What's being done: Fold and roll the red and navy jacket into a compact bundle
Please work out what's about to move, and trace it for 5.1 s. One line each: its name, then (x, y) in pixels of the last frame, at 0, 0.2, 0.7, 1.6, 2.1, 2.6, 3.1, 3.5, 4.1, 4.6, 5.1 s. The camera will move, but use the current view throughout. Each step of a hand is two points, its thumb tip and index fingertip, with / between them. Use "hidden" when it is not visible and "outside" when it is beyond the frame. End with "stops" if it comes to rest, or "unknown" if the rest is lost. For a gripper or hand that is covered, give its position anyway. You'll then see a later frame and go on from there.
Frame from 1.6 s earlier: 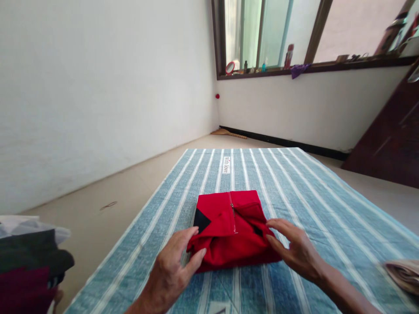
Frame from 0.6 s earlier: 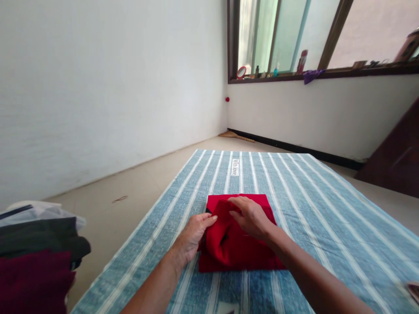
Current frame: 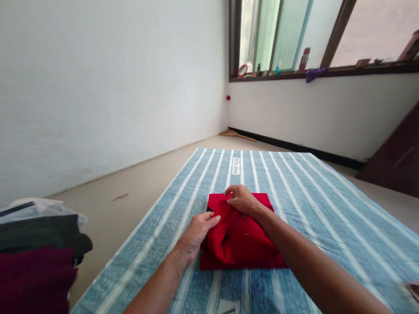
red and navy jacket: (242, 232) (242, 232) (243, 231) (245, 232) (243, 232) (245, 231) (245, 229) (246, 222) (242, 228) stops
left hand: (225, 218)/(224, 218) (229, 225)/(228, 215) (218, 240)/(220, 228) (214, 240)/(218, 242) (223, 226)/(219, 233) (218, 246)/(233, 246) (222, 233)/(220, 248) (249, 242)/(250, 248) (268, 241)/(269, 248) (270, 249)/(272, 256) (276, 231)/(269, 220)
right hand: (231, 203)/(225, 198) (232, 202)/(225, 197) (234, 201)/(226, 194) (228, 222)/(231, 223) (231, 228)/(230, 232) (222, 261)/(222, 258) (222, 264)/(214, 255) (270, 251)/(260, 241) (267, 211)/(273, 218) (264, 200)/(267, 206) (260, 199)/(263, 201)

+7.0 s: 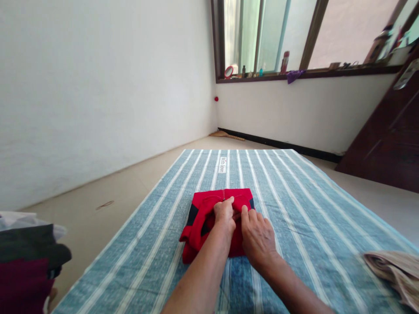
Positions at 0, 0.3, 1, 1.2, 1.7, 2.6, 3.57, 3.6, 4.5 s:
left hand: (234, 198)/(230, 202) (241, 197)/(238, 201) (247, 203)/(242, 204) (245, 203)/(240, 204) (243, 201)/(240, 203) (254, 219)/(251, 215) (248, 241)/(251, 237) (248, 241)/(252, 237) (241, 250)/(241, 238)
right hand: (250, 222)/(244, 210) (252, 226)/(245, 206) (252, 232)/(254, 232) (254, 233)/(253, 237) (255, 233)/(251, 239) (261, 223)/(259, 226) (260, 221)/(260, 227) (260, 221)/(260, 227) (252, 244)/(247, 237)

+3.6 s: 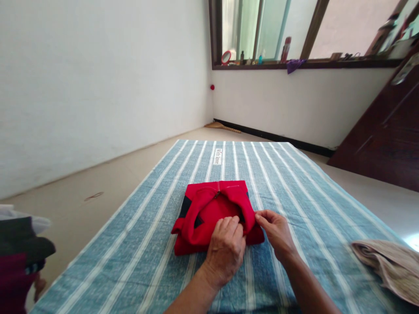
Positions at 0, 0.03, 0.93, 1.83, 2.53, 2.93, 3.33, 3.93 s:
left hand: (241, 234)/(245, 229) (241, 233)/(245, 229) (233, 243)/(234, 230) (207, 237)/(211, 232) (202, 234)/(207, 231) (204, 237)/(206, 239) (208, 236)/(205, 245) (216, 245)/(219, 244)
right hand: (254, 214)/(254, 220) (254, 214)/(254, 220) (246, 237)/(240, 230) (237, 234)/(237, 240) (230, 237)/(231, 240) (230, 240)/(230, 245) (229, 240)/(230, 244) (232, 240)/(231, 241)

